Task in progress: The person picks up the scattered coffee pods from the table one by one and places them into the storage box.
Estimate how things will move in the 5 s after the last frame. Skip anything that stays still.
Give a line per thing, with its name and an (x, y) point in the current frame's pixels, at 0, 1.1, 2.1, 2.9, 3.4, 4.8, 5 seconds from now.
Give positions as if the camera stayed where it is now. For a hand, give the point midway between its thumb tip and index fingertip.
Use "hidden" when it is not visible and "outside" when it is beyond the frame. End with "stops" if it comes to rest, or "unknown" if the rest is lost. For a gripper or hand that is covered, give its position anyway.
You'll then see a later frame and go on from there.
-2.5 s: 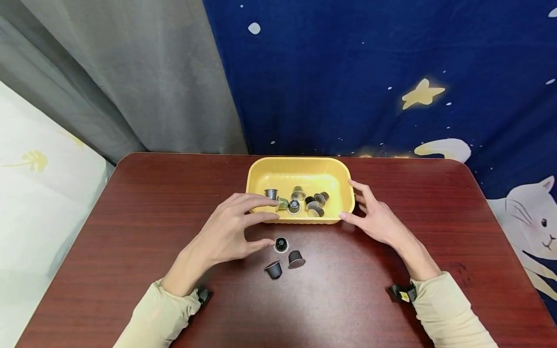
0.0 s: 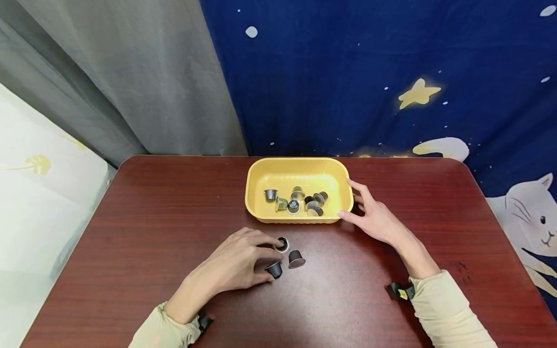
dark gray coffee pod: (275, 270) (273, 276) (276, 273) (277, 261) (277, 252) (274, 214) (274, 210)
left hand: (274, 271) (272, 278) (274, 278) (276, 265) (276, 255) (273, 217) (273, 214)

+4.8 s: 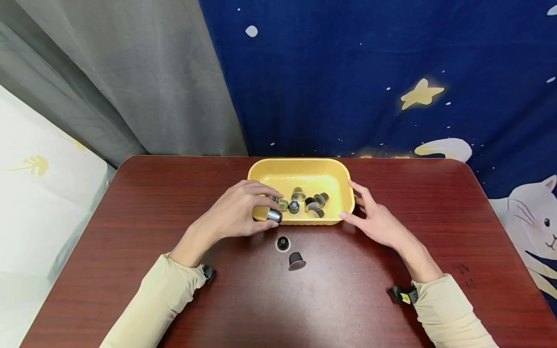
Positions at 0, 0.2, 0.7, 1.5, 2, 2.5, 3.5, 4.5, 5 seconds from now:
dark gray coffee pod: (274, 216) (274, 212) (273, 206) (271, 204) (272, 212) stops
left hand: (274, 219) (274, 216) (272, 208) (269, 208) (269, 208) (270, 208) (276, 213) (276, 225) (276, 236)

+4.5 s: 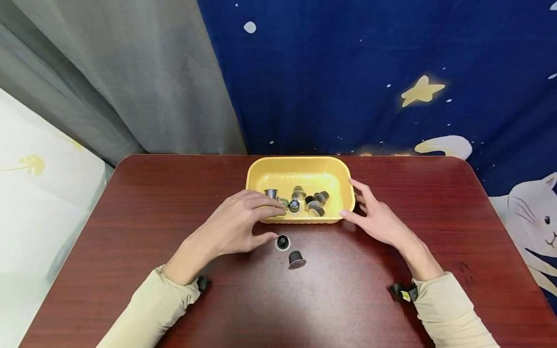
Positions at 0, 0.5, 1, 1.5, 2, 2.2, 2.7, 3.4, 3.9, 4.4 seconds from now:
left hand: (276, 224) (276, 235) (274, 246) (275, 250) (275, 250) (275, 248) (279, 246) (279, 246) (281, 247) (281, 251)

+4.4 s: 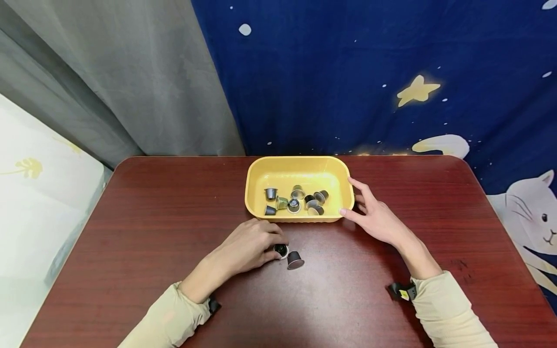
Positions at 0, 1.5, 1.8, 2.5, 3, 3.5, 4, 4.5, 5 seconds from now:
glossy black coffee pod with silver rim: (281, 250) (286, 256) (285, 252) (284, 231) (283, 222) (282, 212) (279, 203) (283, 199) (285, 193)
left hand: (279, 251) (283, 257) (283, 252) (280, 232) (280, 221) (279, 212) (278, 203) (281, 198) (283, 194)

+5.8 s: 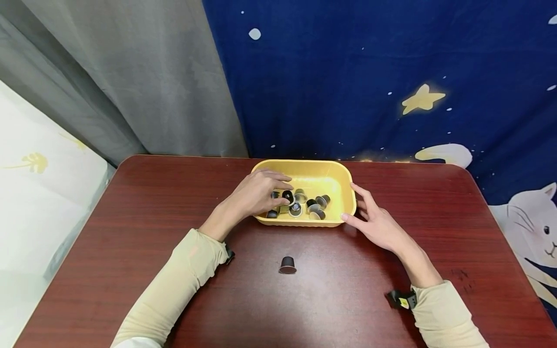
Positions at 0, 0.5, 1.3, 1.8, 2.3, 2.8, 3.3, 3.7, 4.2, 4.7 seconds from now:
left hand: (286, 197) (288, 198) (289, 206) (285, 212) (280, 219) (283, 233) (285, 242) (287, 253) (288, 262) (288, 262)

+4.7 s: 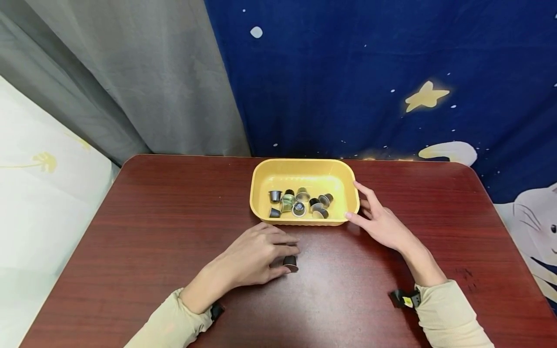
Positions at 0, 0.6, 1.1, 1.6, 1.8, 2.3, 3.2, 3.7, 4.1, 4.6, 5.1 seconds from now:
black coffee pod with brown rim: (291, 263) (291, 265) (288, 265) (288, 265) (289, 264) (292, 255) (291, 232) (289, 219) (287, 214) hidden hidden
left hand: (291, 261) (290, 267) (288, 269) (286, 268) (288, 267) (293, 266) (292, 244) (292, 230) (288, 222) (288, 212) (284, 206)

